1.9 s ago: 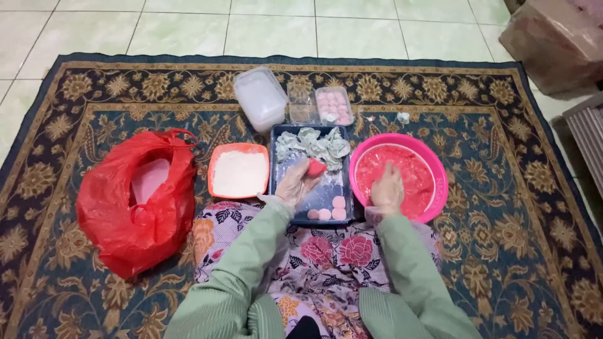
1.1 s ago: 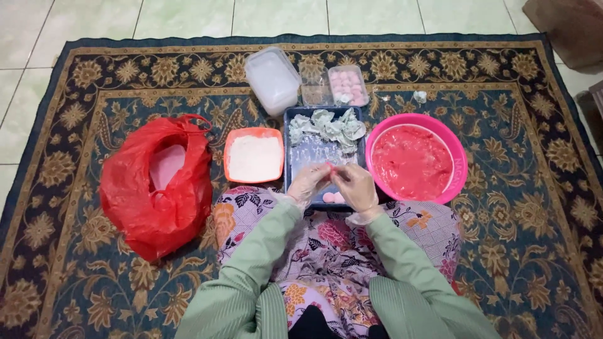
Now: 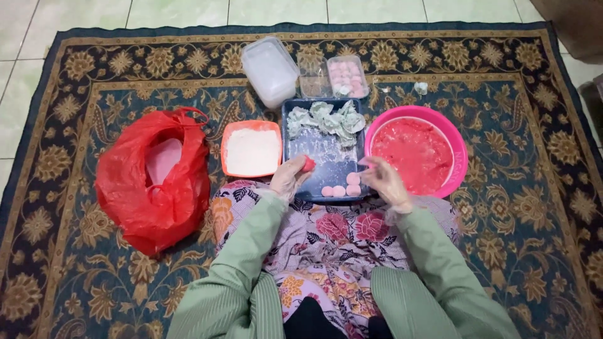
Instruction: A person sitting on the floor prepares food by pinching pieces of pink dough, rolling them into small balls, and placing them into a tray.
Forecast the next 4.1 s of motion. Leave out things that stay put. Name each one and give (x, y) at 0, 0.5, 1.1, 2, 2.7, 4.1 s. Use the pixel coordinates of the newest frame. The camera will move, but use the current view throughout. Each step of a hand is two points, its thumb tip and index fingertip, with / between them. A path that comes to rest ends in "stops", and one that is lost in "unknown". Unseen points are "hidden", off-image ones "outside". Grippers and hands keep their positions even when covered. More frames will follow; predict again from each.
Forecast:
piece of red-pink dough: (308, 165) (331, 165) (330, 155) (330, 155) (339, 149) (338, 149)
left hand: (304, 155)/(304, 160) (334, 157)/(336, 157) (343, 157)/(338, 154) (341, 159)/(340, 153) (335, 138)/(345, 141) (353, 153)/(352, 136)
right hand: (362, 181)/(364, 155) (331, 170)/(336, 154) (334, 156)/(339, 143) (334, 153)/(338, 146) (343, 148)/(346, 141) (347, 152)/(350, 140)

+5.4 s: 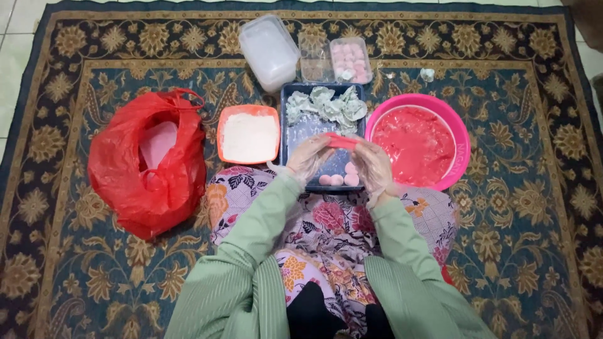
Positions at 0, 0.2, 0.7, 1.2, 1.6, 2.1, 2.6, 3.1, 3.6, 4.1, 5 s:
left hand: (331, 136)/(333, 135) (336, 136)/(341, 132) (339, 142)/(342, 149) (340, 137)/(335, 142) (326, 129)/(326, 129) (338, 133)/(345, 134) (350, 144)/(346, 150) (338, 137)/(339, 138) (351, 133)/(356, 142) (356, 142)/(352, 146) (333, 134)/(337, 133)
right hand: (355, 144)/(356, 139) (354, 144)/(355, 137) (327, 163)/(338, 140) (341, 151)/(343, 148) (359, 142)/(363, 140) (337, 153)/(339, 136) (336, 158)/(342, 148) (365, 146)/(371, 146) (337, 154)/(337, 142) (340, 153)/(343, 144) (365, 141)/(371, 128)

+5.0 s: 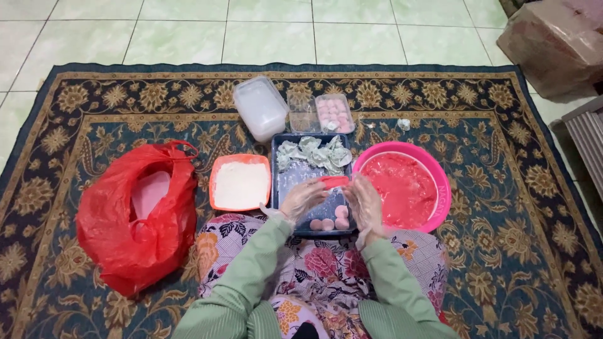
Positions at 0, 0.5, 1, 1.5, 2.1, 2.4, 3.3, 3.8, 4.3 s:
left hand: (322, 182)/(326, 180) (325, 177)/(325, 184) (329, 171)/(328, 177) (326, 171)/(330, 170) (338, 177)/(334, 180) (329, 175)/(327, 178) (330, 181)/(335, 186) (335, 184)/(334, 188) (321, 170)/(325, 177)
right hand: (352, 187)/(356, 175) (330, 192)/(341, 171) (336, 181)/(342, 175) (344, 171)/(347, 164) (329, 186)/(330, 178) (340, 181)/(345, 177) (324, 196)/(333, 171) (336, 192)/(343, 188) (342, 183)/(351, 167)

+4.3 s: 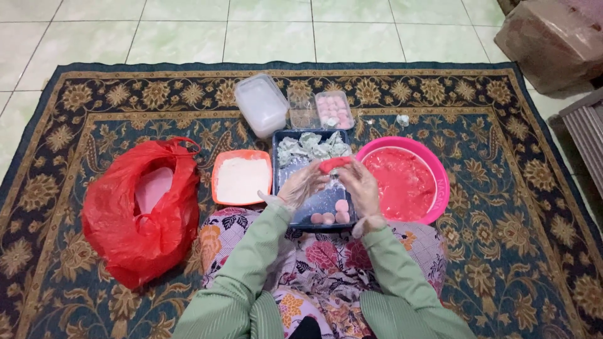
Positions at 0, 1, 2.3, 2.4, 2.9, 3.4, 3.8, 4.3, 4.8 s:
piece of red-pink dough: (334, 164) (335, 173) (334, 176) (334, 174) (333, 166) (332, 169) (337, 174) stops
left hand: (320, 161)/(324, 168) (325, 164)/(326, 169) (338, 169)/(334, 174) (332, 164)/(331, 171) (318, 159)/(320, 162) (323, 162)/(333, 167) (342, 172)/(339, 176) (322, 165)/(323, 170) (336, 165)/(343, 168)
right hand: (341, 174)/(349, 159) (346, 175)/(349, 169) (334, 181)/(336, 175) (338, 180)/(339, 173) (346, 167)/(354, 158) (338, 176)/(340, 163) (330, 184)/(331, 173) (355, 177)/(362, 173) (336, 180)/(331, 172)

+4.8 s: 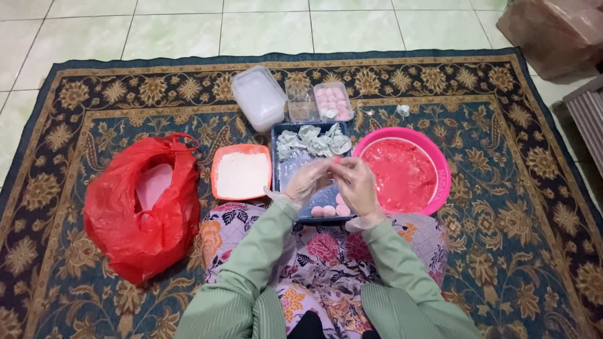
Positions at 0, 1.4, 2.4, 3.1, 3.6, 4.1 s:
left hand: (334, 158)/(342, 161) (330, 161)/(336, 162) (324, 160)/(325, 161) (331, 159)/(339, 161) (335, 160)/(334, 164) (329, 157)/(333, 158)
right hand: (335, 173)/(330, 165) (328, 173)/(332, 163) (348, 169)/(353, 164) (326, 182)/(339, 155) (337, 172)/(339, 166) (346, 167)/(355, 155)

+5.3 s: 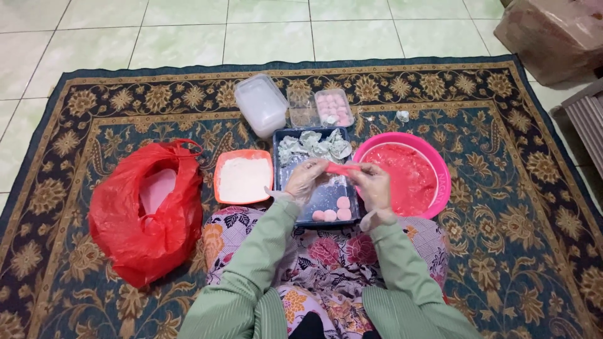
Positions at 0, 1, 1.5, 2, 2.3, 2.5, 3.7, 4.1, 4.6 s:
left hand: (328, 160)/(328, 163) (342, 170)/(340, 172) (323, 160)/(323, 162) (328, 160)/(342, 171) (328, 162)/(338, 165) (343, 171)/(341, 172) (325, 158)/(337, 169) (341, 171)/(339, 174) (325, 163)/(328, 167)
right hand: (348, 169)/(355, 166) (332, 175)/(332, 170) (344, 173)/(349, 168) (338, 175)/(337, 169) (328, 185)/(340, 160) (336, 182)/(335, 172) (335, 179)/(347, 158) (338, 180)/(339, 173) (363, 169)/(368, 164)

